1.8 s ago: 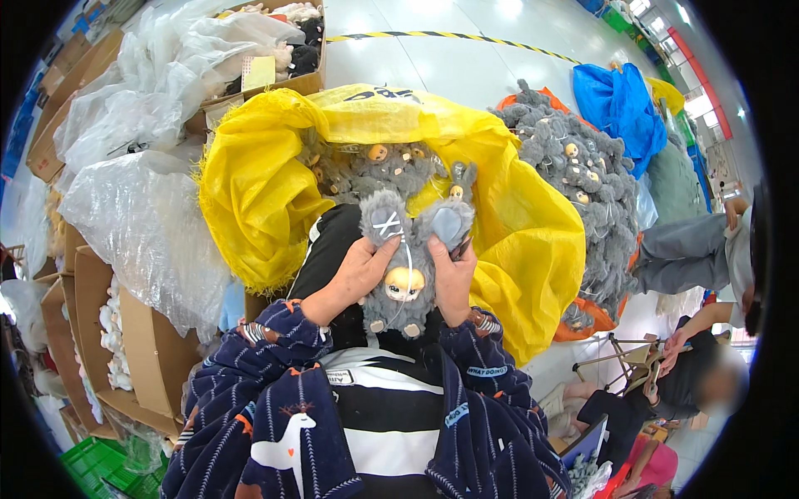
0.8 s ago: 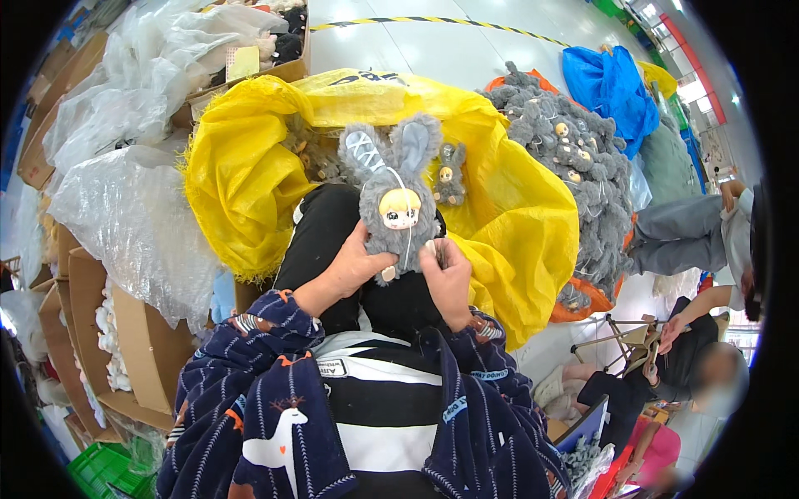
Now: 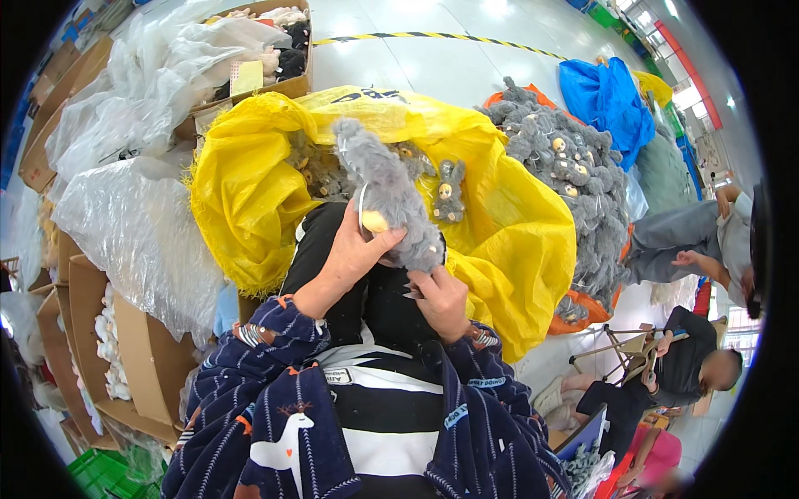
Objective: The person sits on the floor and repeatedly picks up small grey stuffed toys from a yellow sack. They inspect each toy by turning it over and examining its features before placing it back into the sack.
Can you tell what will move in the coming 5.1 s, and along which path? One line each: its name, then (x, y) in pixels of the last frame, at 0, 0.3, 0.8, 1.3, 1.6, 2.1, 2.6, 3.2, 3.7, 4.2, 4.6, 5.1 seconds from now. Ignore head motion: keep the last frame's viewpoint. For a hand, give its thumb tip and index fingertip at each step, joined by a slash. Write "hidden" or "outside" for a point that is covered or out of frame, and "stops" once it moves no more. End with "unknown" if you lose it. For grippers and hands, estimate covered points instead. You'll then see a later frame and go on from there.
grey plush bunny doll: (390, 200) (373, 221) (379, 215) (383, 225) (495, 206) hidden hidden hidden hidden hidden hidden hidden
grey plush bunny doll: hidden hidden hidden hidden hidden (418, 231) (413, 245) (441, 190) (404, 235) (404, 238) (387, 249) (406, 251)
small thread snips: (415, 292) (424, 284) (445, 270) (437, 278) hidden hidden hidden (463, 240) (395, 309) (459, 261) (428, 220) (445, 231)
left hand: (401, 232)/(380, 191) (383, 227)/(377, 204) (382, 233)/(378, 197) (361, 205)/(370, 203) (384, 213)/(389, 199) (388, 225)/(397, 220) (400, 234)/(409, 231) (408, 229)/(410, 219) (391, 210)/(399, 206) (390, 212)/(395, 207) (380, 205)/(385, 194) (399, 287)/(397, 248)
right hand: (415, 284)/(413, 274) (429, 276)/(424, 262) (425, 269)/(431, 242) (420, 286)/(420, 255) (545, 251)/(539, 246) (439, 233)/(440, 234) (424, 262)/(434, 262) (443, 232)/(451, 230) (386, 309)/(393, 297) (424, 263)/(431, 242) (400, 222)/(400, 202) (428, 210)/(421, 202)

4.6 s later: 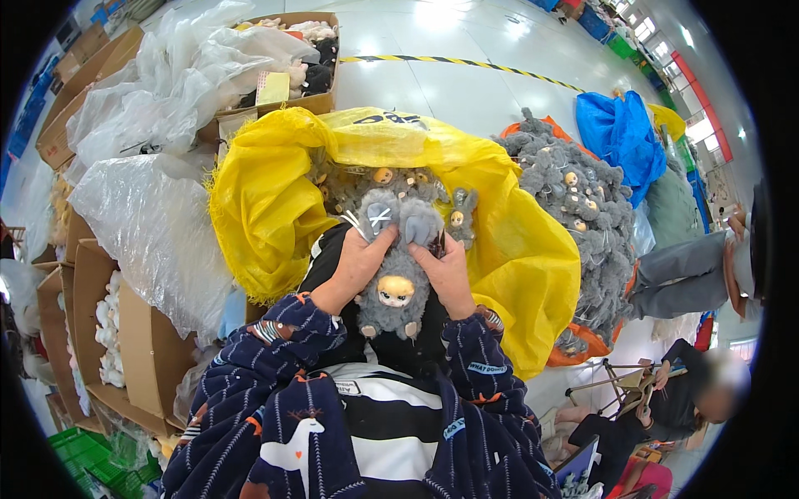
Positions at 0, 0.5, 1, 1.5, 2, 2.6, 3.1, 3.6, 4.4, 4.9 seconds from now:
grey plush bunny doll: (396, 272) (414, 275) (418, 282) (394, 223) (389, 220) (391, 222) (392, 219) (392, 214) (376, 227) (453, 221)
small thread snips: (438, 247) (453, 258) (468, 270) (483, 281) (434, 313) (436, 273) (458, 280) (450, 277) hidden hidden
left hand: (393, 229)/(399, 219) (405, 309)/(406, 271) (410, 320)/(417, 299) (397, 259)/(405, 244) (386, 235)/(400, 236) (393, 239)/(404, 236) (399, 247)/(405, 235) (401, 259)/(405, 240) (394, 259)/(384, 222) (380, 219)/(393, 216)
right hand: (411, 247)/(413, 227) (439, 237)/(432, 228) (445, 237)/(444, 228) (458, 273)/(459, 263) (413, 307)/(420, 298) (433, 281)/(441, 261) (436, 280)/(450, 258) (433, 274)/(432, 263) (410, 286)/(431, 262) (504, 258)/(491, 256)

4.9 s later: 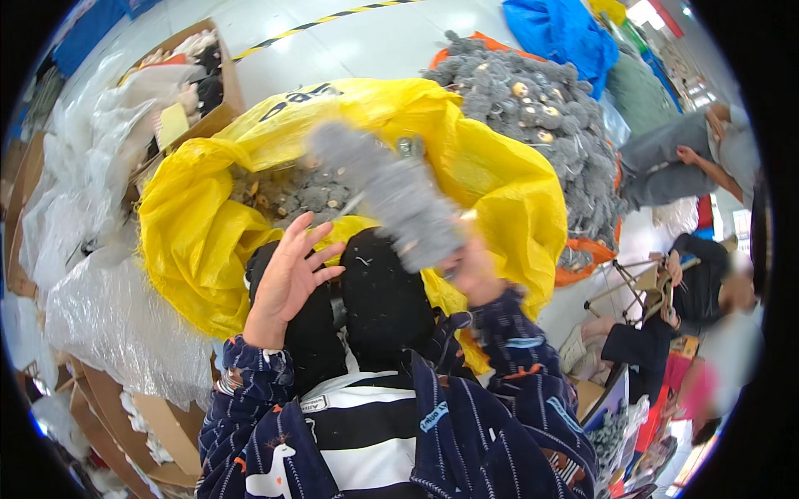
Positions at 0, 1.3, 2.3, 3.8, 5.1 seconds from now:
grey plush bunny doll: hidden (368, 182) (363, 266) (343, 251) (314, 225)
small thread snips: hidden hidden hidden (418, 237) (385, 292)
left hand: (299, 233)/(318, 217) (331, 268)/(346, 250) (370, 304)/(352, 254) (353, 294)/(353, 265) (322, 276)/(323, 237)
right hand: (464, 215)/(449, 216) (378, 174)/(377, 179) (406, 208)/(380, 211) (388, 238)/(389, 224) (362, 296)/(366, 290)

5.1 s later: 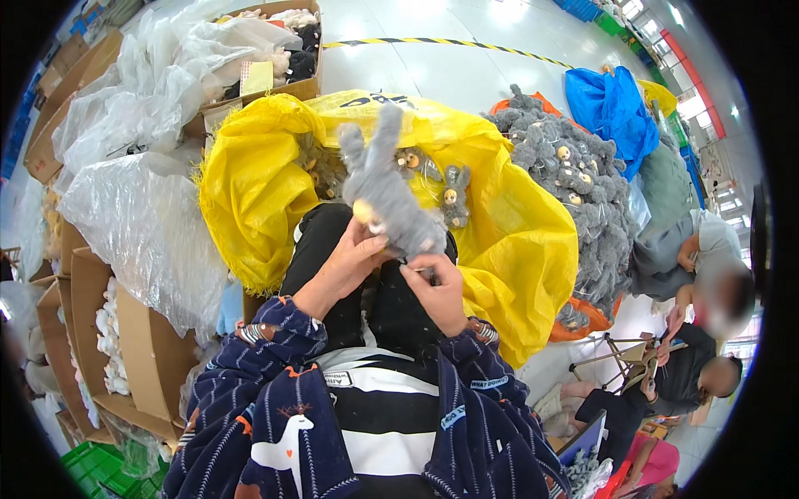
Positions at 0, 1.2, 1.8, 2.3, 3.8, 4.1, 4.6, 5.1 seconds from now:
grey plush bunny doll: (387, 197) (375, 213) hidden hidden hidden hidden hidden hidden
grey plush bunny doll: hidden hidden hidden hidden (403, 248) (396, 281) (409, 273) (406, 266)
small thread snips: (427, 273) hidden (526, 233) hidden (471, 251) (445, 263) (453, 264) (460, 264)
left hand: (383, 240)/(389, 211) (353, 203)/(382, 200) (405, 243)/(432, 243) (352, 204)/(493, 187) (397, 235)/(402, 215) (390, 257)/(398, 246) (396, 313)/(404, 285) (392, 303)/(398, 277)
right hand: (405, 271)/(411, 267) (399, 281)/(405, 259) (530, 212)/(523, 210) (412, 202)/(417, 200) (437, 254)/(442, 231) (416, 261)/(417, 246) (437, 247)/(440, 240) (445, 251)/(448, 252)

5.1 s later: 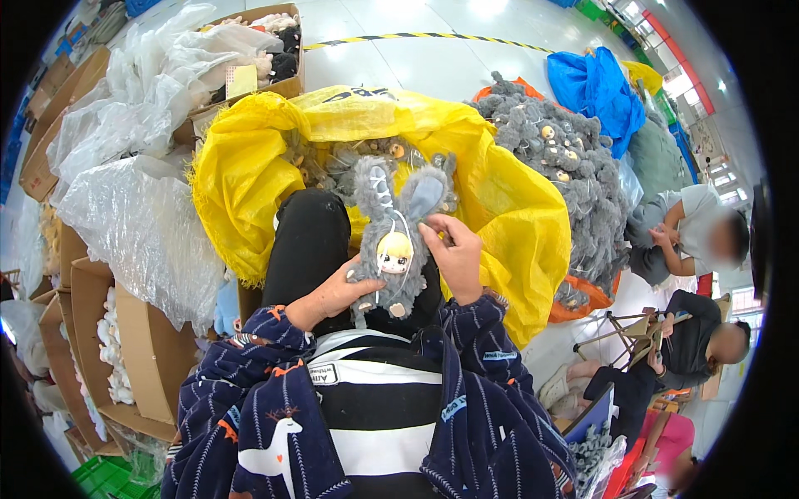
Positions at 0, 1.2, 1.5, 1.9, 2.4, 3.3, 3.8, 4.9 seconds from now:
grey plush bunny doll: (395, 245) (363, 202) (362, 195) (345, 212) (355, 219) hidden hidden hidden
grey plush bunny doll: (446, 177) (446, 177) (446, 177) (446, 177) (446, 177) (446, 177) (438, 188) (401, 203)
small thread snips: (447, 238) (408, 265) (414, 261) (411, 270) hidden hidden hidden hidden
left hand: (384, 282)/(388, 258) (371, 237)/(376, 221) (367, 247)/(373, 217) (327, 202)/(346, 191) (328, 197)/(355, 195) (357, 186)/(366, 185) (371, 197)/(379, 196) (391, 246)/(392, 218)
right hand: (431, 226)/(434, 228) (393, 263)/(396, 246) (403, 244)/(404, 246) (397, 261)/(405, 261) (398, 259)/(404, 223) (457, 210)/(459, 208) (437, 220)/(440, 214) (440, 198)/(442, 188)

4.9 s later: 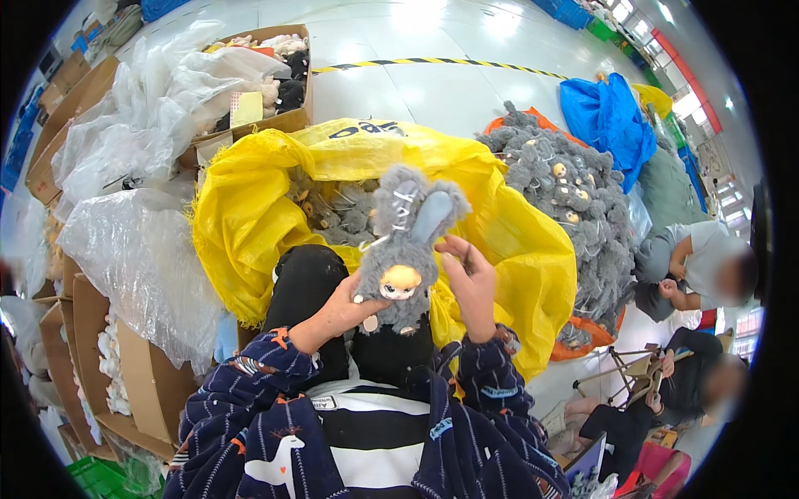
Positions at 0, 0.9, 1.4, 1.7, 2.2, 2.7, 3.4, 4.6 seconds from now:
grey plush bunny doll: (402, 259) (373, 315) (378, 314) (385, 313) (394, 299) (376, 273) (369, 263) (359, 252)
small thread snips: hidden hidden hidden hidden hidden (441, 304) (423, 318) (458, 308)
left hand: (389, 305)/(391, 274) (342, 264)/(356, 259) (344, 274)/(354, 265) (361, 286)/(369, 272) (383, 340)/(388, 314) (379, 328)/(385, 295) (377, 323)/(392, 291) (369, 283)/(369, 259)
right hand: (442, 259)/(444, 248) (397, 290)/(395, 281) (414, 278)/(413, 265) (424, 279)/(423, 264) (431, 276)/(428, 261) (418, 302)/(411, 296) (412, 298)/(410, 300) (452, 287)/(449, 289)

